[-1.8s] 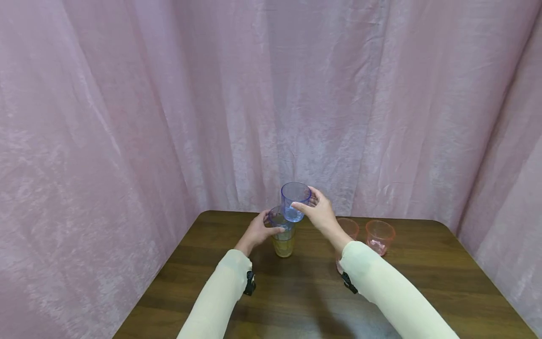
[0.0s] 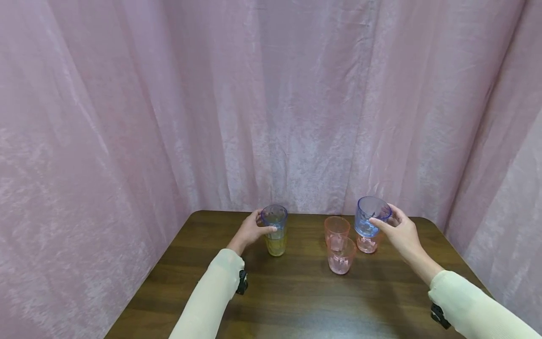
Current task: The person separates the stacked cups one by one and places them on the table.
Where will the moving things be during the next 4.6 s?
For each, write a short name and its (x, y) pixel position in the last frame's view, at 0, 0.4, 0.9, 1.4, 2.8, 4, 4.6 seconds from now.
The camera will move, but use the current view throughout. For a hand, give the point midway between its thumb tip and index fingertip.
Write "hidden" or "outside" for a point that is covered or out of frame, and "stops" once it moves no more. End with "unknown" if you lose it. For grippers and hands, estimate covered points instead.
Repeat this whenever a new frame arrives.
blue plastic cup: (371, 217) (375, 228) (374, 240) (375, 250) (374, 258) stops
right hand: (377, 210) (381, 221) (379, 235) (379, 243) (378, 252) (378, 231) (346, 210)

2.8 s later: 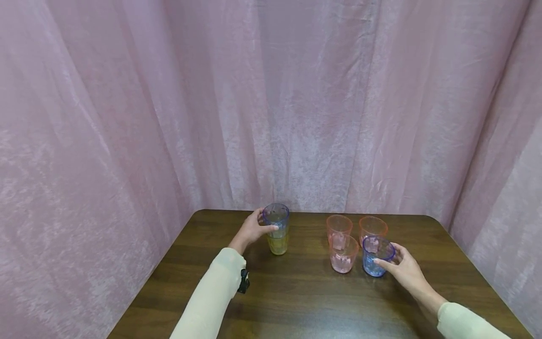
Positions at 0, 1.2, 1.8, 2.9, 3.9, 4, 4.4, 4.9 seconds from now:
right hand: (380, 251) (380, 230) (348, 209) (289, 214) (277, 214) (277, 214) (278, 212) (278, 207)

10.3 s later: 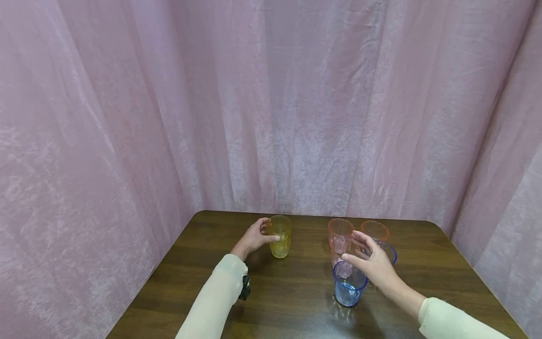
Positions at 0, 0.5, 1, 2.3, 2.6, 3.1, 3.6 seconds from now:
right hand: (346, 243) (325, 218) (290, 206) (281, 224) (280, 224) (280, 221) (281, 214)

